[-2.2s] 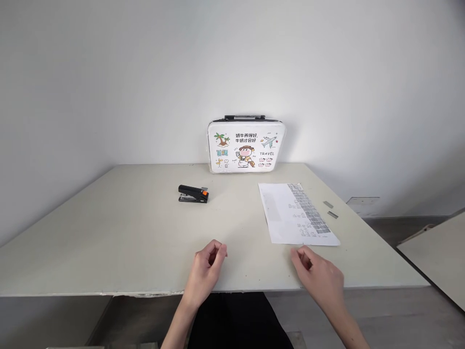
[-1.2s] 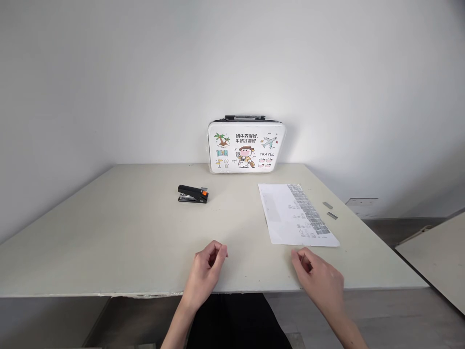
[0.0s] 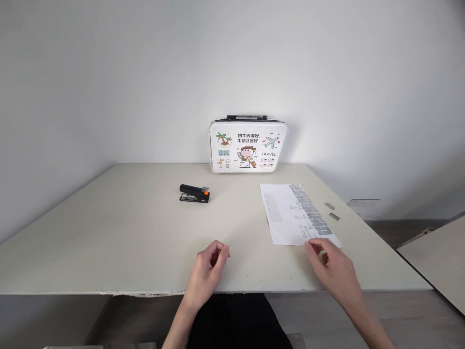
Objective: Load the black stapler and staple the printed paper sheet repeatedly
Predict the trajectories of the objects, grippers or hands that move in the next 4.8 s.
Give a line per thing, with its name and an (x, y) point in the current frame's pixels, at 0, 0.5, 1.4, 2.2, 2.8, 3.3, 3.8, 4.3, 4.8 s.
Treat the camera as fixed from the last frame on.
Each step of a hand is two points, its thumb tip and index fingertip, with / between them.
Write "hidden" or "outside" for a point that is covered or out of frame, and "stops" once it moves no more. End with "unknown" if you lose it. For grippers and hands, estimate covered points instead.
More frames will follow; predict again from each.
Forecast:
black stapler with orange button: (195, 193) (195, 193) (195, 193) (195, 193) (195, 193) (195, 193) (195, 193) (198, 193) (246, 213)
printed paper sheet: (296, 214) (289, 215) (208, 255) (180, 255) stops
left hand: (229, 246)/(225, 263) (229, 246)/(224, 262) (196, 242)/(196, 231) (161, 234)/(161, 222) (147, 229)/(152, 223) (149, 229)/(153, 224) (157, 219)/(158, 216) (194, 193)/(196, 191) (243, 215)/(241, 208)
right hand: (306, 246)/(308, 249) (304, 248)/(303, 230) (221, 309)/(221, 269) (267, 209)/(265, 215) (266, 206)/(265, 212) (266, 207)/(264, 213) (266, 208)/(262, 212) (266, 207)/(262, 212) (269, 199)/(265, 205)

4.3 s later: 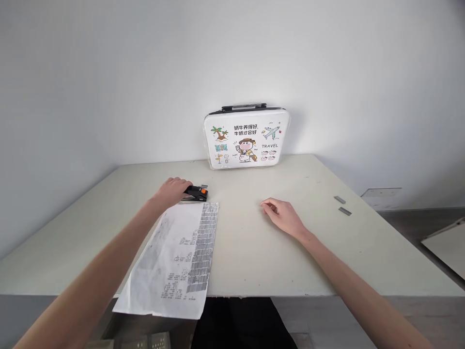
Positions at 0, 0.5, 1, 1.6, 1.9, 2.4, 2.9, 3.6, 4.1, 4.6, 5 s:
black stapler with orange button: (193, 193) (241, 214) (264, 227) stops
strip of silver staples: (204, 186) (204, 186) (204, 186) (204, 186) (204, 186) (204, 186) (204, 190) (205, 196) (224, 205) (234, 229) (234, 230)
left hand: (189, 193)/(192, 191) (238, 216)/(236, 208) (263, 233)/(261, 223) (248, 235)/(242, 235) (237, 238)/(232, 236) (206, 188)/(203, 183) (209, 187)/(210, 184) (208, 196)/(206, 196) (226, 206)/(229, 206) (236, 230)/(237, 229) (237, 231)/(238, 230)

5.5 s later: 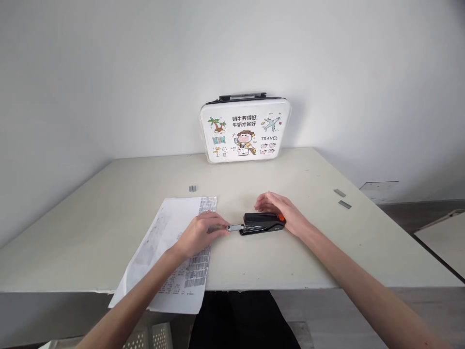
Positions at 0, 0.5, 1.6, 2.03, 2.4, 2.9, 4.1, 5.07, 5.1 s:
black stapler with orange button: (262, 222) (264, 224) (265, 231) (280, 238) (278, 247) (281, 250) (273, 250) stops
printed paper sheet: (173, 250) (173, 250) (171, 258) (190, 258) (206, 251) (222, 242) hidden hidden hidden
left hand: (231, 232)/(232, 230) (253, 237)/(249, 221) (184, 310)/(191, 252) (216, 315)/(214, 258) (243, 302)/(236, 248) (264, 303)/(253, 240) unknown
right hand: (266, 193)/(258, 205) (270, 189)/(261, 203) (261, 214)/(267, 230) (276, 219)/(281, 237) (275, 227)/(278, 244) (274, 232)/(280, 249) (254, 224)/(252, 230) stops

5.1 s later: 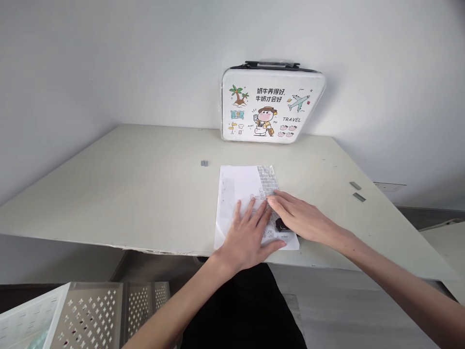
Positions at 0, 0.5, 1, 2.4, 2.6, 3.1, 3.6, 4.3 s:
black stapler with orange button: (286, 226) (286, 226) (286, 227) (285, 226) (285, 227) (285, 227) (321, 221) (308, 226)
right hand: (271, 201)/(265, 207) (272, 201)/(265, 206) (272, 201)/(265, 203) (272, 201)/(266, 202) (272, 201)/(267, 200) (272, 203)/(266, 200) (273, 209)/(264, 195) (298, 231)/(297, 224)

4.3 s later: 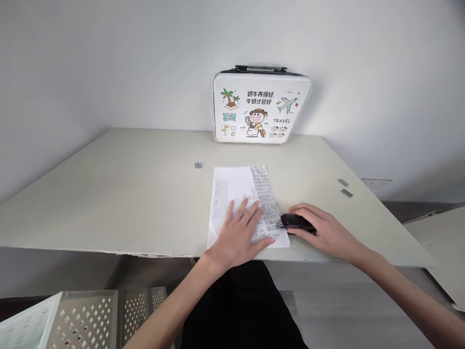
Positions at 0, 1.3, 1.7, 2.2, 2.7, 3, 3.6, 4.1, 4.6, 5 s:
black stapler with orange button: (299, 223) (331, 224) (286, 202) (240, 206) (243, 208) (243, 207) (237, 216) (228, 221) (234, 207) (205, 176)
printed paper sheet: (245, 205) (306, 187) (308, 191) stops
strip of silver staples: hidden hidden hidden hidden hidden hidden hidden (197, 218) (180, 215) (164, 213)
left hand: (276, 241)/(268, 208) (301, 210)/(292, 188) (247, 194)/(248, 182) (210, 206)/(211, 197) (209, 207)/(211, 198) (208, 206)/(209, 198) (193, 195)/(209, 196) (197, 203)/(206, 200) (211, 216)/(216, 202) (178, 198)/(182, 198)
right hand: (289, 229)/(288, 222) (326, 222)/(329, 224) (280, 201)/(280, 201) (240, 201)/(235, 199) (267, 198)/(255, 197) (265, 198)/(255, 198) (253, 221)/(238, 218) (250, 226)/(231, 230) (238, 213)/(237, 203) (204, 180)/(208, 174)

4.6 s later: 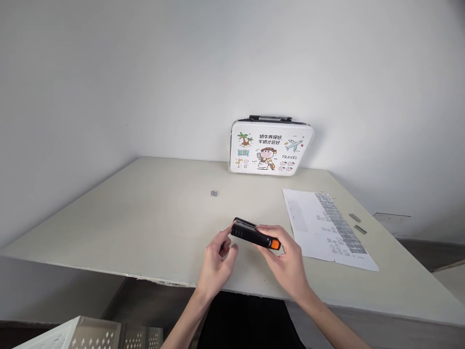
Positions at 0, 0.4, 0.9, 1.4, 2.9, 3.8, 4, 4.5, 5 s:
black stapler with orange button: (255, 236) (226, 203) (211, 198) (215, 195) stops
printed paper sheet: (323, 225) (323, 225) (323, 225) (323, 225) (323, 225) (323, 225) (323, 225) (323, 225) (311, 231)
strip of silver staples: (212, 240) (201, 237) (202, 237) (262, 232) (380, 240) stops
left hand: (234, 243)/(237, 229) (204, 223)/(207, 223) (192, 223)/(204, 216) (232, 220)/(245, 219) (223, 233)/(222, 243) stops
right hand: (259, 242)/(258, 233) (226, 207)/(229, 202) (217, 202)/(217, 196) (265, 236)/(262, 234) (293, 250)/(289, 258) (292, 250)/(290, 259) (292, 250)/(289, 259) (321, 227)/(316, 221) (311, 240)/(308, 221)

